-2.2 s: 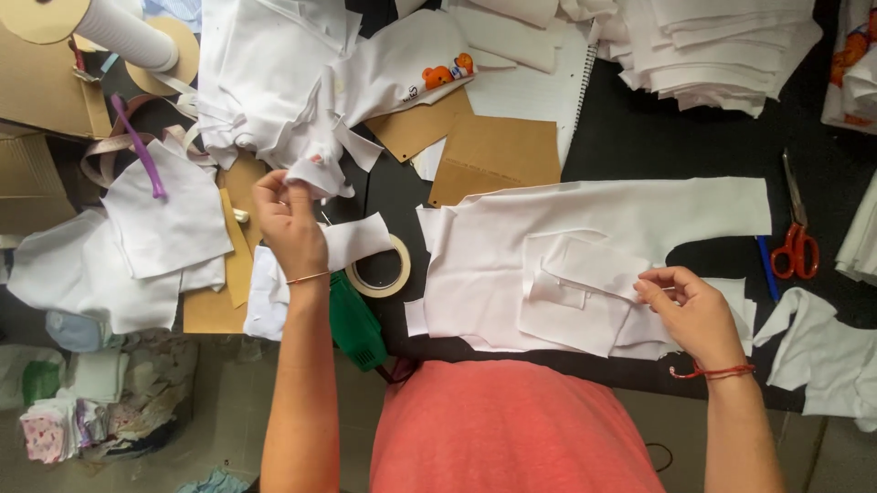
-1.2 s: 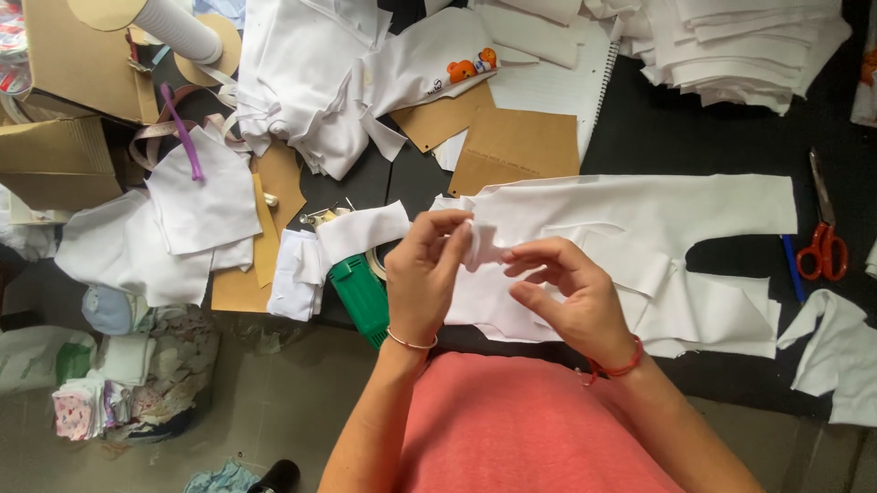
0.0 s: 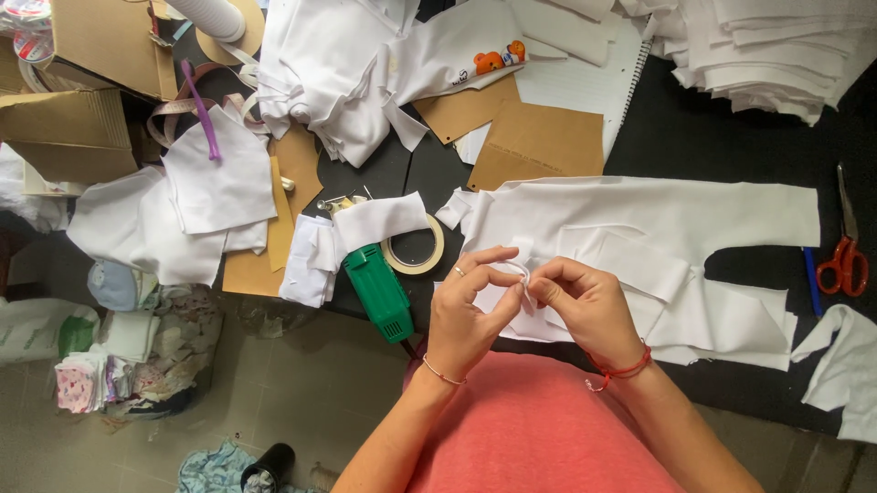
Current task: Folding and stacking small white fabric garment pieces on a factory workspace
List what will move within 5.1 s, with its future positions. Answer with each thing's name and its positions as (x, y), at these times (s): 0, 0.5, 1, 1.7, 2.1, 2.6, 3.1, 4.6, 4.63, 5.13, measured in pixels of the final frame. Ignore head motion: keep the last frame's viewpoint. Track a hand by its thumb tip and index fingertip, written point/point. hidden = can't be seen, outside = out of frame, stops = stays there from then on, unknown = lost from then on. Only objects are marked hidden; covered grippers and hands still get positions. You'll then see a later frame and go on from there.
plain white romper-shaped fabric piece: (630, 226) (630, 226) (630, 226) (630, 226) (630, 226) (626, 243) (641, 308) (748, 315) (741, 311) (748, 324)
small white fabric strip: (518, 271) (380, 208) (374, 201) stops
small white fabric strip: (537, 290) (578, 267) (598, 266) (653, 272) (625, 273) (626, 266) hidden hidden hidden hidden
left hand: (521, 286)/(520, 287) (384, 207)/(370, 178) (581, 286)/(570, 207) (626, 285)/(625, 245) (572, 274)/(576, 252) (494, 217)/(478, 201) (465, 299)/(475, 307) (685, 296)/(681, 246) (692, 295)/(689, 248) (767, 285)/(696, 293)
right hand: (525, 278)/(522, 288) (612, 250)/(606, 256) (617, 288)/(622, 293) (705, 267)/(700, 271) (699, 275)/(703, 273) (793, 211)/(806, 210) (833, 331)/(836, 318) (771, 333)/(801, 291) (768, 332)/(801, 291) (855, 372)/outside

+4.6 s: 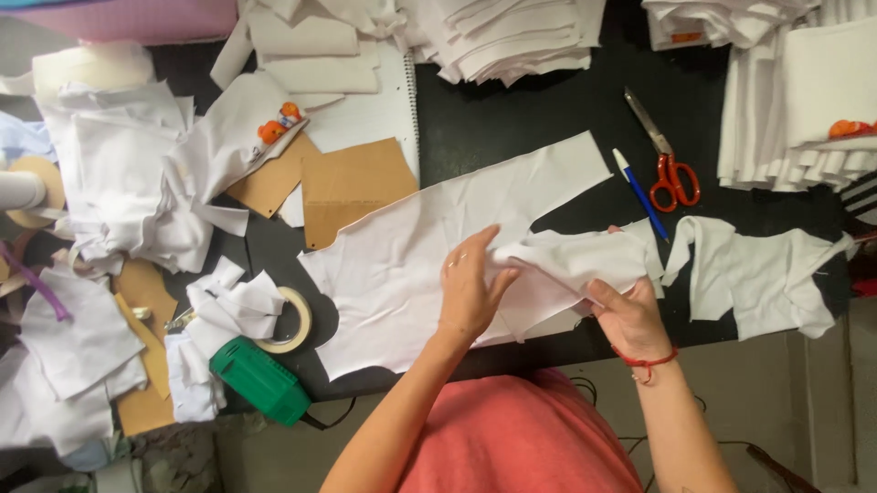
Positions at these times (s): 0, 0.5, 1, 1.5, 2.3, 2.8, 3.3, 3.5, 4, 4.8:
plain white romper-shaped fabric piece: (569, 270) (583, 276) (569, 277) (725, 240) hidden hidden hidden hidden hidden hidden
white romper piece with orange bear print: (425, 253) (425, 253) (425, 253) (425, 253) (425, 253) (435, 283) (428, 273) (431, 246) (418, 233) (421, 239)
left hand: (518, 274)/(497, 231) (578, 238)/(537, 263) (533, 286)/(503, 275) (557, 301)/(563, 287) (398, 377)/(381, 364) (393, 360)/(388, 368) (373, 307)/(361, 286) (333, 278)/(318, 271) (310, 269)/(303, 257) (285, 307)/(280, 312)
right hand: (588, 284)/(612, 230) (668, 293)/(700, 282) (596, 272)/(621, 249) (798, 232)/(821, 205) unknown

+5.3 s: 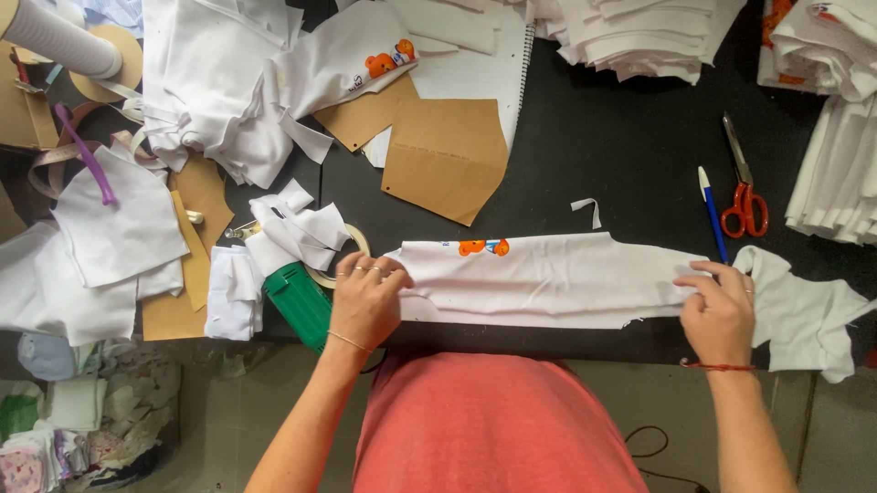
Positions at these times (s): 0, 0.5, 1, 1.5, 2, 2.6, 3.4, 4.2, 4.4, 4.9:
plain white romper-shaped fabric piece: hidden outside outside outside (760, 234) (644, 216) (629, 211) (652, 209) (648, 209) (559, 208)
white romper piece with orange bear print: (541, 277) (650, 261) stops
left hand: (385, 278)/(407, 286) (533, 280)/(556, 251) (547, 280)/(571, 253) (742, 294)/(745, 284) (727, 257)/(723, 209) (618, 255)/(646, 251) (608, 214)/(610, 209) (659, 221)/(661, 218) (593, 197)/(595, 193) (386, 187)/(379, 187)
right hand: (703, 295)/(676, 285) (702, 250)/(709, 226) outside outside (860, 259)/(839, 243) (697, 221)/(721, 204) (661, 234)/(672, 231) (693, 227)/(692, 227) (715, 224)/(712, 221) (708, 229)/(713, 222)

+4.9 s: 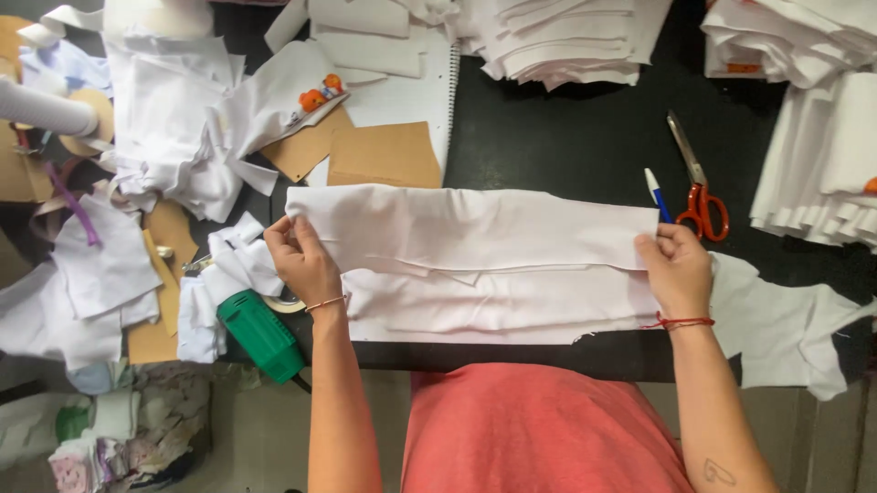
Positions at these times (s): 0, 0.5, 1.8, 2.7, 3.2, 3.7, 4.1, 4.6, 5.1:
plain white romper-shaped fabric piece: (473, 229) (469, 209) (473, 227) (487, 233) (483, 233) (450, 230) (460, 222) (482, 298) (485, 294)
stack of small white fabric cutouts: (459, 278) (453, 267) (453, 267) (453, 267) (453, 267) (445, 273) (458, 303) (474, 341) (472, 335)
folded white garment bundle with bear print: (852, 137) hidden hidden outside hidden hidden hidden hidden hidden
left hand: (300, 221)/(296, 221) (279, 205)/(275, 211) (298, 251)/(293, 260) (368, 250)/(369, 236) (346, 237)/(323, 211) (329, 234)/(312, 231) (303, 229)/(296, 225) (353, 300)/(338, 276) (360, 294)/(339, 279)
right hand: (644, 238)/(651, 230) (674, 180)/(667, 167) (664, 220)/(671, 219) outside (658, 207)/(666, 189) (575, 218)/(581, 217) (626, 219)/(632, 205) (606, 288)/(611, 281) (495, 298)/(485, 281)

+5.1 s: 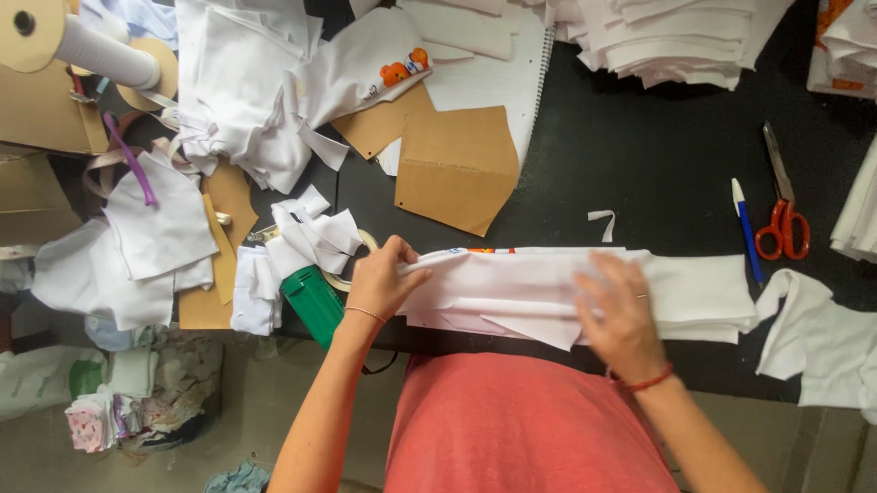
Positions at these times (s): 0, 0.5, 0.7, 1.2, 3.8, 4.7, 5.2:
plain white romper-shaped fabric piece: (562, 290) (573, 292) (582, 292) (643, 293) hidden hidden hidden
white romper piece with orange bear print: (541, 252) (541, 252) (541, 252) (572, 260) hidden hidden hidden
long narrow white fabric panel: (578, 333) (578, 333) (578, 333) (578, 333) (578, 333) (564, 299) (571, 300)
left hand: (431, 277)/(410, 259) (447, 273)/(436, 255) (455, 274)/(450, 251) (521, 306)/(509, 293) (487, 332)/(489, 329) (410, 282)/(406, 268) (410, 286)/(408, 268)
right hand: (582, 296)/(578, 278) (509, 338)/(502, 333) (503, 334)/(501, 312) (558, 316)/(538, 281) unknown

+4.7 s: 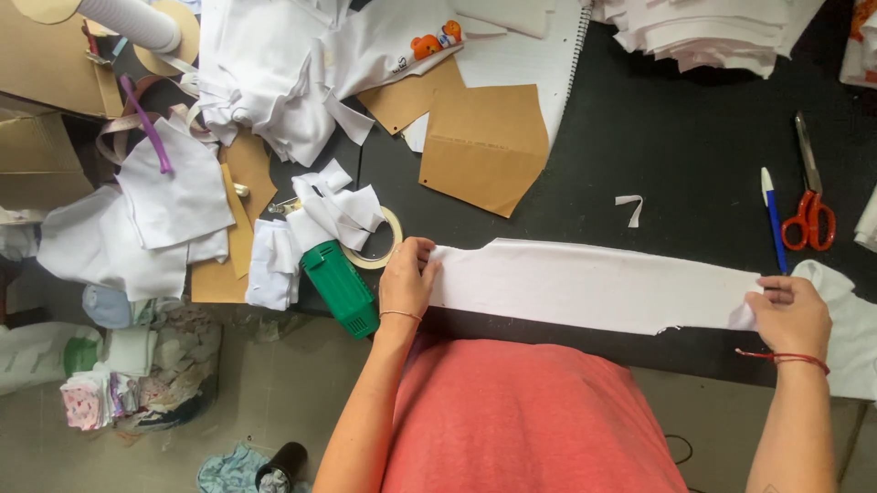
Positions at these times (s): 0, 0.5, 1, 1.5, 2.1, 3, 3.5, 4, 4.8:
left hand: (435, 265)/(432, 251) (436, 269)/(433, 251) (433, 256)/(431, 250) (434, 258)/(429, 259) (592, 285)/(604, 262) (605, 284)/(614, 237) (603, 282)/(614, 237) (605, 251)/(595, 238) (624, 261)/(624, 240)
right hand: (753, 300)/(760, 289) (752, 295)/(763, 297) (755, 286)/(763, 289) (770, 289)/(783, 291) (625, 273)/(618, 261) (627, 255)/(654, 220) (629, 258)/(653, 222) (631, 257)/(639, 246) (644, 262)/(645, 249)

